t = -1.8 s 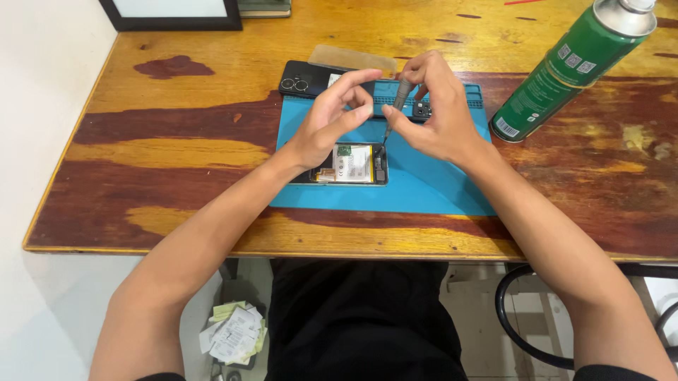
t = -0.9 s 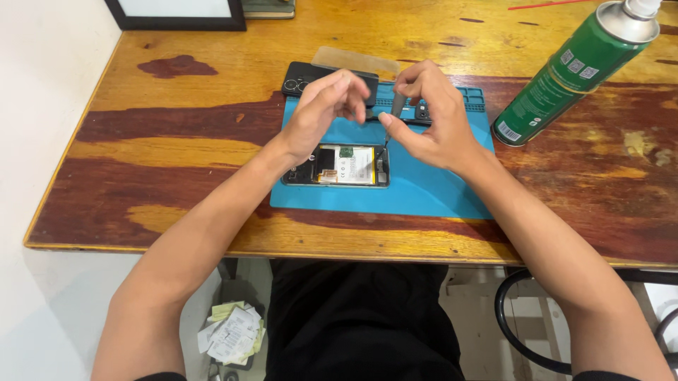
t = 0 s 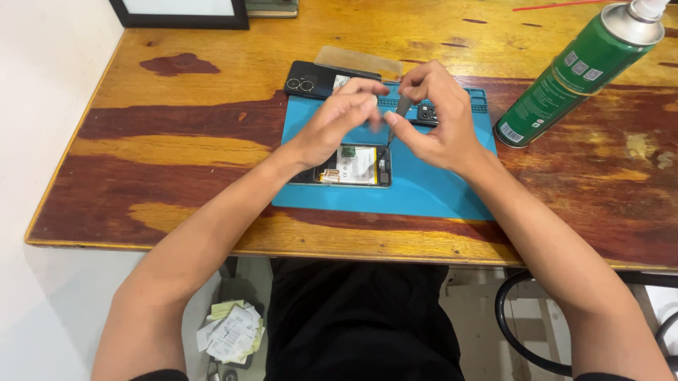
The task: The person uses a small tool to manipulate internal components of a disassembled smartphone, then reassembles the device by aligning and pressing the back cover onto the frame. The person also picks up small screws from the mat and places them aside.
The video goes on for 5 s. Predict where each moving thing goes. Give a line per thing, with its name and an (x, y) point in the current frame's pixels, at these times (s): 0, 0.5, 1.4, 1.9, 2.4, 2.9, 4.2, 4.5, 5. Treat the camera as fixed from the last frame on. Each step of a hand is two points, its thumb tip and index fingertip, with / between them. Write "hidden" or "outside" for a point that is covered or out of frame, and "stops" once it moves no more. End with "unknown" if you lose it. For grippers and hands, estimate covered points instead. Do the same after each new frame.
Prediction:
gray precision screwdriver: (400, 113) (399, 112) (395, 112) (390, 112) (390, 112) (388, 112) (393, 116) (387, 114) (393, 111)
left hand: (370, 103)/(380, 129) (365, 104)/(386, 92) (368, 104)/(371, 110) (369, 107)/(377, 118) (371, 109)/(374, 121) (371, 108)/(379, 119) (377, 116)/(387, 129) (373, 120)/(397, 121) (356, 97)/(378, 104)
right hand: (388, 115)/(416, 104) (389, 113)/(416, 101) (387, 107)/(403, 95) (384, 109)/(400, 95) (380, 111)/(398, 96) (380, 115)/(397, 96) (390, 117)/(400, 106) (386, 119)/(396, 99) (389, 112)/(403, 99)

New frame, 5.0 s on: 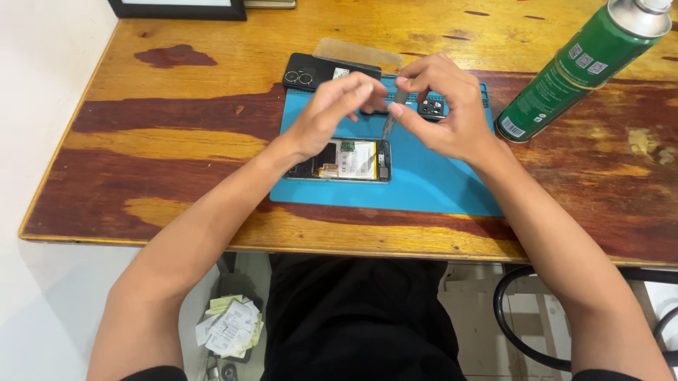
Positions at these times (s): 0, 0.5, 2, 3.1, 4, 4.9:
gray precision screwdriver: (397, 105) (390, 109) (391, 110) (394, 111) (395, 117) (387, 128)
left hand: (360, 90)/(381, 98) (358, 85)/(376, 98) (347, 73)/(378, 98) (366, 106)/(377, 125) (357, 185)/(371, 136) (352, 177)/(367, 128)
right hand: (393, 106)/(408, 93) (385, 116)/(400, 99) (385, 113)/(400, 100) (391, 112)/(404, 101) (387, 114)/(396, 90) (379, 129)/(387, 104)

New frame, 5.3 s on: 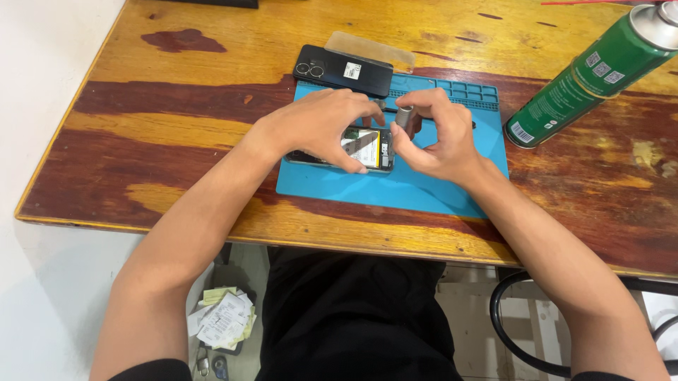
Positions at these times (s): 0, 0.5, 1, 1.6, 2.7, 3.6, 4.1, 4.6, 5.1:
gray precision screwdriver: (402, 123) (401, 125) (400, 134) (410, 136) (400, 138) (403, 131) stops
left hand: (359, 173)/(376, 125) (359, 174)/(376, 126) (372, 164)/(385, 124) (373, 124)/(400, 115) (379, 109)/(370, 116) (382, 98)/(399, 69) (373, 86)/(364, 103) (361, 82)/(336, 122) (355, 76)/(352, 120)
right hand: (392, 124)/(402, 100) (392, 125)/(401, 102) (400, 136)/(406, 122) (417, 118)/(438, 130) (401, 137)/(412, 134) (408, 119)/(421, 120) (411, 118)/(420, 117) (410, 115)/(423, 116) (411, 122)/(420, 117)

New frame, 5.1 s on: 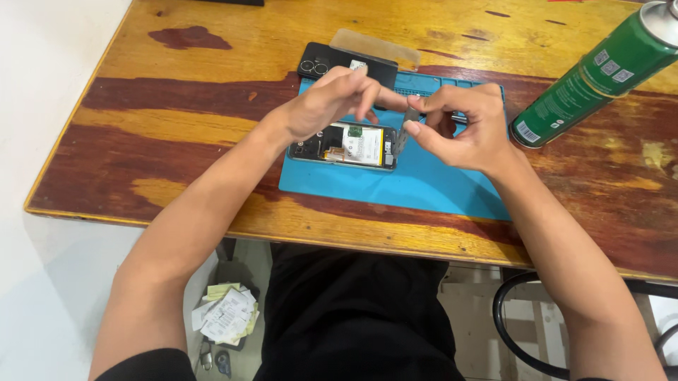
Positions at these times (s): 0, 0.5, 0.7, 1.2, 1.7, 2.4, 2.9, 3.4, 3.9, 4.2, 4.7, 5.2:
gray precision screwdriver: (407, 128) (400, 132) (405, 127) (418, 116) (425, 104) (395, 104) (392, 103) (388, 101) (372, 100) (375, 98) (380, 99) (382, 98)
opened smartphone with exposed battery: (343, 145) (343, 145) (343, 145) (341, 145) (386, 154) stops
left hand: (357, 74)/(353, 119) (377, 110)/(390, 132) (378, 89)/(353, 124) (334, 172)/(346, 122) (382, 178)/(400, 118) (344, 104)/(362, 106) (347, 107)/(363, 109) (349, 108)/(369, 107) (359, 100)/(385, 91) (383, 107)/(387, 98) (387, 115)/(384, 105) (390, 103)/(385, 84)
right hand: (412, 121)/(422, 116) (402, 132)/(405, 120) (403, 127)/(415, 118) (413, 100)/(432, 91) (421, 87)/(443, 77) (395, 103)/(412, 86) (397, 99)/(407, 74) (380, 99)/(400, 80) (384, 97)/(377, 68) (388, 94)/(381, 68) (390, 98)/(386, 69) (394, 99)/(392, 69)

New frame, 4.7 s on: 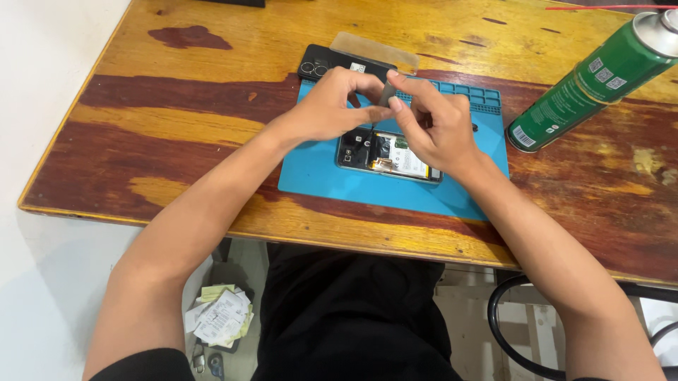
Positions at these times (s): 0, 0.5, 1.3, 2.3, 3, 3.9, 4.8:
gray precision screwdriver: (385, 102) (386, 101) (385, 104) (385, 100) (384, 99) (386, 102) (387, 120)
left hand: (391, 117)/(387, 108) (394, 106)/(389, 87) (397, 116)/(398, 101) (392, 122)/(373, 98) (388, 106)/(390, 99) (389, 119)/(386, 105) (384, 138)/(376, 130)
right hand: (394, 101)/(392, 72) (398, 102)/(397, 72) (398, 106)/(393, 75) (395, 107)/(394, 75) (391, 110)/(394, 67) (394, 104)/(394, 74) (390, 120)/(392, 93)

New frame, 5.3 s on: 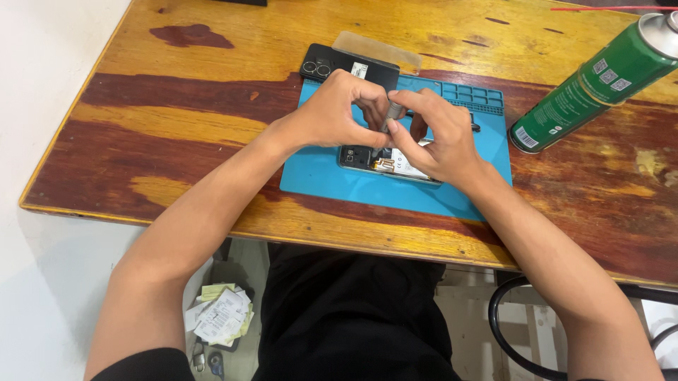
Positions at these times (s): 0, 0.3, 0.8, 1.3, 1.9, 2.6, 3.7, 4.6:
left hand: (385, 140)/(377, 131) (384, 140)/(378, 130) (386, 140)/(378, 131) (387, 143)/(380, 130) (381, 147)/(394, 140) (376, 151)/(380, 142) (382, 147)/(393, 136) (388, 155)/(359, 128)
right hand: (391, 123)/(393, 96) (391, 124)/(393, 97) (391, 124)/(393, 96) (391, 123)/(391, 97) (393, 127)/(389, 101) (391, 131)/(390, 107) (396, 130)/(398, 103) (385, 143)/(384, 116)

